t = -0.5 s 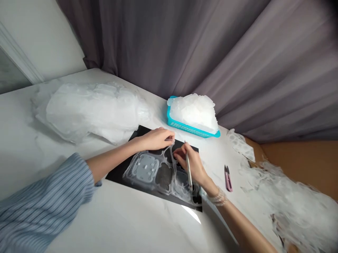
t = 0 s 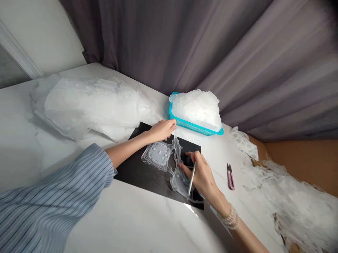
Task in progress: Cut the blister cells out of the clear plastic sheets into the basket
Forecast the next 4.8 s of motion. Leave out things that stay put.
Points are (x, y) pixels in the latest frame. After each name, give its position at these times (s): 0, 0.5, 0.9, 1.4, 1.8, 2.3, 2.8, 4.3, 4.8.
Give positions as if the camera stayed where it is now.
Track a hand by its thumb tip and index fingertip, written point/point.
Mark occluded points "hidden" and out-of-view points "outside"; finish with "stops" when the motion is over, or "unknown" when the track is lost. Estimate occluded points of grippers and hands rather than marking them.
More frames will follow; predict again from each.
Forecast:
white craft knife: (192, 177) (196, 190) (208, 198) (197, 191) (187, 185) (179, 195) (164, 200) (257, 201) (245, 220)
clear plastic blister cell: (158, 154) (157, 150) (162, 156) (166, 160) (164, 158) (164, 158) (164, 158) (213, 168) (170, 173)
cut-up clear plastic sheet: (172, 162) (171, 155) (174, 153) (172, 154) (171, 151) (171, 151) (171, 151) (179, 157) (184, 150)
left hand: (178, 127)/(176, 130) (166, 126)/(163, 124) (156, 145)/(161, 141) (151, 183)/(159, 171) (150, 185)/(159, 169) (151, 184)/(158, 167) (146, 181)/(156, 170) (154, 182)/(159, 165) (180, 151)/(186, 174)
right hand: (182, 164)/(192, 164) (184, 166)/(187, 154) (201, 179)/(191, 176) unknown

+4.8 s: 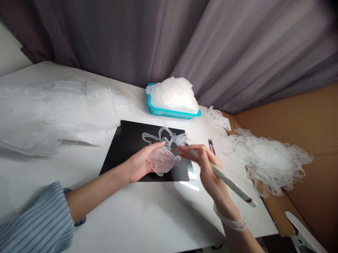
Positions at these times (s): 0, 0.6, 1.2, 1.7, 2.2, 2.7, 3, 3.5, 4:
white craft knife: (222, 176) (194, 177) (213, 170) (220, 171) (220, 168) (220, 166) (219, 166) (219, 166) (240, 127)
clear plastic blister cell: (161, 160) (165, 155) (167, 151) (171, 154) (174, 154) (179, 147) (179, 146) (179, 147) (217, 108)
left hand: (165, 138)/(175, 156) (173, 154)/(171, 159) (174, 145)/(176, 145) (178, 147)/(181, 147) (175, 143)/(183, 141) (173, 144)/(176, 140) (173, 150)/(173, 142) (172, 149)/(174, 142) (165, 136)/(165, 131)
right hand: (194, 153)/(183, 155) (176, 151)/(189, 158) (185, 150)/(202, 158) (187, 154)/(203, 161) (193, 150)/(207, 158) (190, 148)/(204, 160) (191, 147)/(204, 158) (193, 148)/(205, 159) (224, 107)/(232, 119)

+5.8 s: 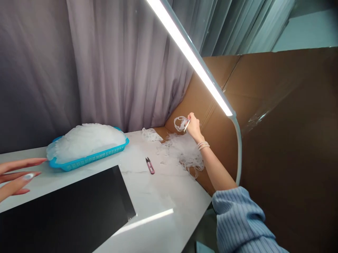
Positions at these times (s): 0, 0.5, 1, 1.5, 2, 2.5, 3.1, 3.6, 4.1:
white craft knife: (187, 125) (184, 135) (124, 163) (20, 187) outside outside (102, 157) (76, 170) (108, 155)
clear eight-cell blister sheet: hidden hidden hidden outside outside hidden outside outside (43, 179)
right hand: (182, 120)/(183, 118) (180, 134)/(183, 134) (108, 158)/(111, 166) outside/(12, 209) outside outside (80, 161)/(96, 161) (69, 186)/(72, 184) (110, 147)/(102, 148)

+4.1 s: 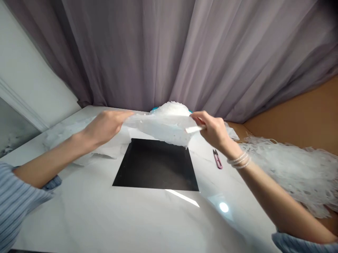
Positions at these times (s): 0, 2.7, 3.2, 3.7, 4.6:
white craft knife: (195, 129) hidden hidden (234, 156) (209, 149)
clear eight-cell blister sheet: (160, 128) (148, 160) (148, 160) (148, 160) (151, 160)
left hand: (121, 125)/(135, 120) outside unknown

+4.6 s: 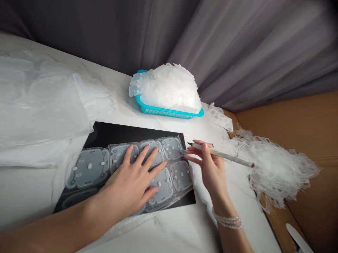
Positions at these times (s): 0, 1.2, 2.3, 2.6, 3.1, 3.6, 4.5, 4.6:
white craft knife: (221, 155) (197, 152) (198, 148) (196, 153) (193, 155) (190, 165) (177, 169) (218, 144)
clear plastic blister cell: (172, 148) (167, 142) (167, 142) (167, 142) (167, 142) (167, 142) (169, 140) (182, 141)
left hand: (161, 186)/(166, 162) (165, 175)/(163, 150) (164, 176)/(163, 153) (164, 175)/(163, 152) (163, 174)/(162, 152) (163, 174)/(162, 152) (160, 173)/(161, 150) (160, 173)/(162, 150)
right hand: (203, 143)/(194, 143) (168, 144)/(171, 146) (172, 142)/(170, 145) (170, 145)/(170, 144) (167, 148)/(164, 148) (167, 152)/(163, 151) (172, 147)/(165, 141) (200, 139)/(196, 136)

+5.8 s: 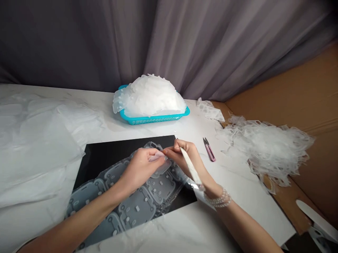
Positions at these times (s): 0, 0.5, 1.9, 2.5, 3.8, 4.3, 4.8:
white craft knife: (190, 166) (200, 163) (209, 178) (189, 187) (185, 87) (183, 80) (173, 66)
clear plastic blister cell: (160, 162) (155, 154) (156, 157) (146, 144) (174, 85) hidden hidden
small bunch of clear blister cells: (120, 101) (120, 101) (120, 101) (120, 101) (117, 98) (121, 98) (146, 68)
left hand: (170, 157)/(170, 161) (157, 144)/(160, 140) (153, 143)/(158, 134) (133, 133)/(145, 128) (122, 98)/(115, 93) (111, 87)/(110, 89) (138, 55)/(135, 55)
right hand: (164, 150)/(182, 153) (183, 141)/(195, 149) (171, 151)/(193, 160) (160, 150)/(181, 162) (181, 75)/(183, 74) (179, 74)/(184, 81) (167, 51)/(173, 61)

